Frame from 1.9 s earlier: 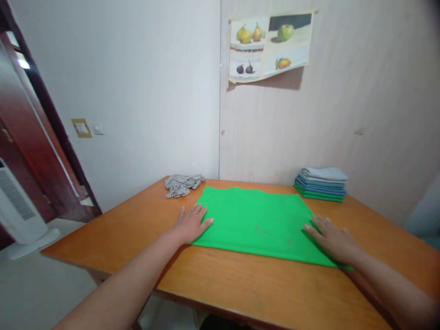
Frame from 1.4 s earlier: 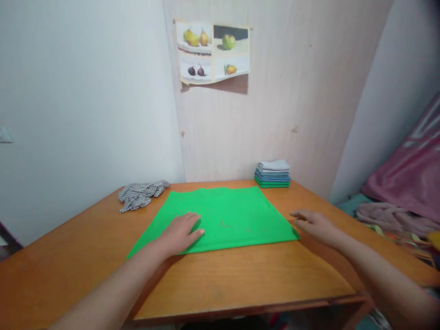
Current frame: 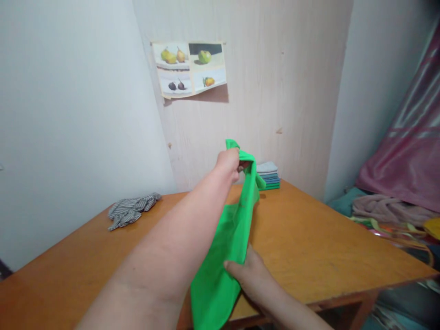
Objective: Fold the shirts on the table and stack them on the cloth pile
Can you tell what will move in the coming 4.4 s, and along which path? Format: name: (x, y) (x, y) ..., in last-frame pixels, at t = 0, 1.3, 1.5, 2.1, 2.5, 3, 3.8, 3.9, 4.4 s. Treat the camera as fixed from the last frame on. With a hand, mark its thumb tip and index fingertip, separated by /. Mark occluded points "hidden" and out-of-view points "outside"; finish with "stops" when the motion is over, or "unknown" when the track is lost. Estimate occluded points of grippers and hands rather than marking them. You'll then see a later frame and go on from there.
green shirt with white lettering: (230, 240) (195, 173) (195, 191) (213, 241) (217, 243) (213, 250) stops
left hand: (240, 149)/(240, 149) (133, 150)/(133, 151) (135, 188)/(136, 187) (133, 267)/(132, 263) (119, 278)/(119, 276) (175, 264)/(177, 248) (135, 269)/(139, 266) (142, 259)/(146, 256) (206, 217)/(206, 215)
right hand: (224, 263)/(223, 245) (248, 158)/(243, 152) (255, 188)/(246, 181) (286, 250)/(272, 241) (318, 250)/(303, 241) (262, 241)/(261, 226) (258, 248)/(258, 233) (255, 243)/(255, 231) (226, 237)/(231, 221)

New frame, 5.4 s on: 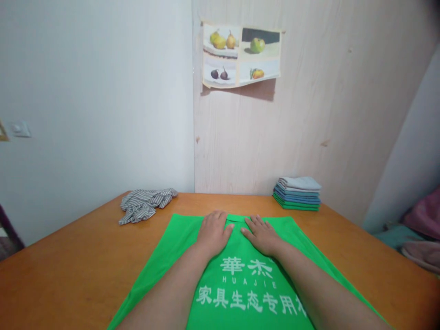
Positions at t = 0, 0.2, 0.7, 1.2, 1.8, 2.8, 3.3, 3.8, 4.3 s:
left hand: (234, 227)/(229, 217) (237, 234)/(229, 221) (238, 235)/(228, 222) unknown
right hand: (241, 230)/(246, 220) (241, 230)/(246, 220) (245, 229)/(250, 219) (252, 227)/(261, 217) (259, 221)/(268, 213) unknown

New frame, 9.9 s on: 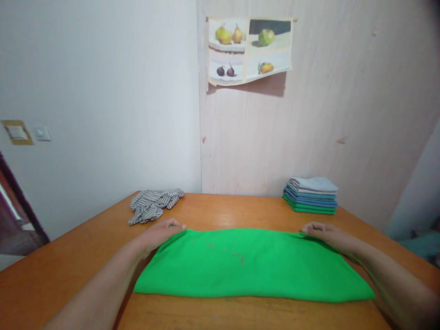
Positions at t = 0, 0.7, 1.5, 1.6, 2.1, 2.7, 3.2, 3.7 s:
green shirt with white lettering: (247, 264) (245, 257) (245, 257) (245, 257) (245, 257) (245, 257) (245, 257) (256, 258)
left hand: (186, 229)/(181, 233) (180, 227)/(176, 229) (226, 260)/(227, 236) (227, 263)/(227, 238) (239, 254)/(237, 233) (256, 260)/(248, 236) (256, 260)/(248, 236) (210, 237)/(217, 223)
right hand: (304, 231)/(306, 234) (307, 231)/(315, 235) (267, 254)/(263, 232) (266, 256)/(262, 233) (262, 256)/(258, 232) (289, 239)/(289, 228) (311, 247)/(310, 235) (309, 242)/(296, 225)

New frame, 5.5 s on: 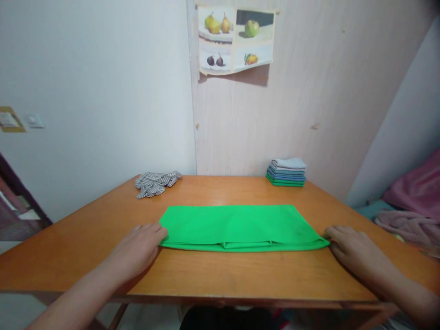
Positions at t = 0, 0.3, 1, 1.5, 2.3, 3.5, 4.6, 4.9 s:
left hand: (153, 246)/(161, 247) (161, 240)/(160, 243) (240, 248)/(242, 237) (256, 245)/(253, 234) (244, 246)/(248, 246) (242, 246)/(247, 246) (229, 250)/(235, 244) (225, 245)/(231, 245)

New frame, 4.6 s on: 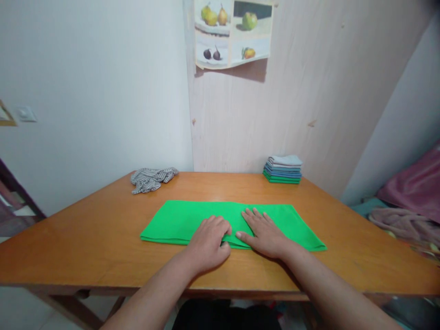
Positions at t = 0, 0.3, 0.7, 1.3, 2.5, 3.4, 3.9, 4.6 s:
left hand: (222, 244)/(229, 239) (219, 240)/(224, 239) (222, 247)/(224, 248) (236, 234)/(233, 217) (221, 234)/(218, 216) (203, 228)/(199, 214) (217, 225)/(214, 210) (224, 224)/(219, 211)

